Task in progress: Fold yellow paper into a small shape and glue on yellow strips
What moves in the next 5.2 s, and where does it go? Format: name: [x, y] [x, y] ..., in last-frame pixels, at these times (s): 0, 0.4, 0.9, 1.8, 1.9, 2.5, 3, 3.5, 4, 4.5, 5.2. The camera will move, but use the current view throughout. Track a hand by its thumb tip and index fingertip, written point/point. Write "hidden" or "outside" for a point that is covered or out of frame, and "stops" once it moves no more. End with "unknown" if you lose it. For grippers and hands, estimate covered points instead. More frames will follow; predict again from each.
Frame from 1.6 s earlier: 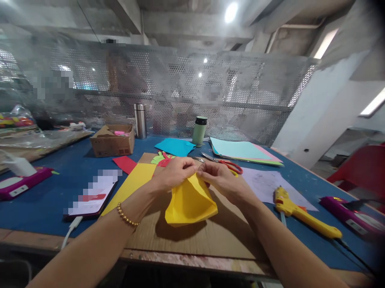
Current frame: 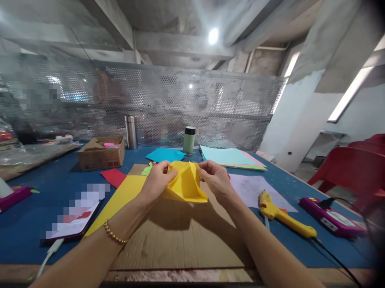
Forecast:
folded yellow paper: [186, 182] [185, 187] [181, 206] [178, 209] [178, 209] [177, 208] [175, 205] [176, 210] stops
left hand: [179, 171]/[176, 171] [178, 174]/[179, 163] [184, 179]/[187, 181] [183, 179]/[184, 183] [183, 179]/[184, 183] [178, 177]/[178, 185] [182, 173]/[177, 182] [185, 175]/[180, 185] [185, 178]/[180, 186] [187, 174]/[181, 185] [185, 179]/[181, 184]
right hand: [197, 169]/[198, 171] [193, 172]/[194, 172] [185, 178]/[186, 180] [187, 178]/[186, 185] [187, 178]/[185, 185] [187, 179]/[186, 187] [186, 179]/[184, 185] [185, 178]/[191, 187] [183, 179]/[189, 187] [184, 182]/[189, 188] [185, 178]/[191, 191]

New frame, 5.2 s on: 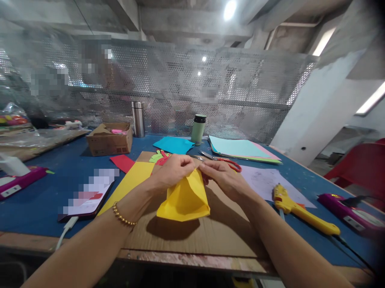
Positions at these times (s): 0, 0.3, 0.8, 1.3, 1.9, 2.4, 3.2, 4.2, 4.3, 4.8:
folded yellow paper: [186, 198] [185, 198] [186, 201] [186, 200] [192, 174] [196, 172] stops
left hand: [197, 167]/[193, 173] [197, 167]/[192, 174] [196, 170]/[193, 174] [197, 167]/[193, 173] [179, 141]/[187, 155] [191, 161]/[187, 162] [188, 161]/[186, 158] [185, 159]/[180, 155] stops
right hand: [197, 167]/[203, 180] [196, 168]/[202, 179] [195, 169]/[203, 178] [196, 169]/[203, 180] [209, 161]/[210, 166] [209, 157]/[210, 164] [208, 160]/[206, 157] [207, 161]/[205, 159] stops

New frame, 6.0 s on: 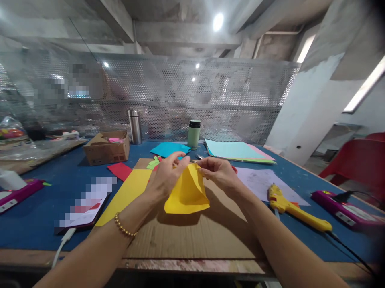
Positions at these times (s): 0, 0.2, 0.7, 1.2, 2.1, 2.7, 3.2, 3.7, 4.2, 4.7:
folded yellow paper: [188, 191] [188, 194] [186, 197] [186, 197] [184, 197] [185, 197] [183, 195] [182, 196] [182, 198] [183, 202]
left hand: [186, 161]/[188, 158] [190, 171]/[194, 172] [190, 172]/[191, 174] [189, 171]/[190, 174] [189, 171]/[190, 174] [191, 166]/[189, 173] [190, 169]/[189, 176] [192, 169]/[190, 175] [192, 171]/[190, 177] [193, 176]/[189, 179]
right hand: [197, 169]/[196, 169] [194, 172]/[193, 172] [196, 170]/[193, 174] [197, 169]/[193, 174] [195, 171]/[192, 177] [194, 171]/[191, 179] [198, 164]/[199, 173] [194, 170]/[199, 179] stops

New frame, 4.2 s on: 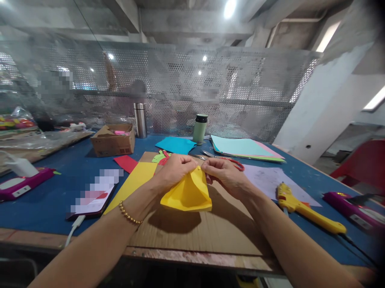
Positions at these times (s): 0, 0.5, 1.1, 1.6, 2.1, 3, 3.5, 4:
folded yellow paper: [188, 192] [189, 196] [188, 195] [186, 195] [185, 197] [189, 196] [189, 196] [196, 178]
left hand: [199, 166]/[198, 172] [200, 171]/[196, 174] [198, 170]/[198, 172] [200, 170]/[197, 175] [198, 171]/[195, 176] [199, 173]/[194, 175] [200, 172]/[195, 174] [191, 147]/[195, 159]
right hand: [200, 166]/[206, 174] [203, 170]/[206, 175] [201, 166]/[205, 174] [199, 170]/[204, 177] [198, 171]/[203, 177] [199, 167]/[206, 175] [201, 163]/[206, 177] [210, 162]/[213, 167]

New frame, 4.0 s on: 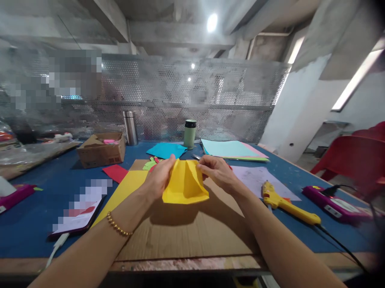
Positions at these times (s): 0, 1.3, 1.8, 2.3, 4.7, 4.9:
folded yellow paper: [185, 182] [196, 178] [194, 178] [192, 181] [185, 181] [183, 178]
left hand: [179, 152]/[183, 164] [186, 163]/[185, 169] unknown
right hand: [198, 166]/[201, 171] [204, 159]/[208, 167] [203, 160]/[207, 168] [199, 164]/[203, 170] [189, 165]/[189, 166] [189, 166]/[190, 170]

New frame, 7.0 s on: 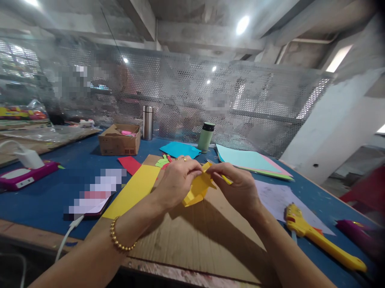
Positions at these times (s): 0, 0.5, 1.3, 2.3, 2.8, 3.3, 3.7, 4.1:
folded yellow paper: [199, 186] [200, 186] [198, 187] [200, 187] [205, 207] [201, 204] [204, 195] [205, 203]
left hand: [200, 170]/[203, 175] [199, 170]/[204, 175] [200, 172]/[205, 175] [204, 171]/[205, 175] [209, 173]/[206, 179] [207, 173]/[203, 182] [202, 167]/[199, 173] [203, 172]/[200, 178]
right hand: [213, 172]/[207, 176] [214, 174]/[208, 177] [209, 173]/[207, 175] [211, 171]/[209, 176] [215, 173]/[215, 181] [208, 174]/[209, 181] [233, 155]/[217, 163] [209, 171]/[206, 175]

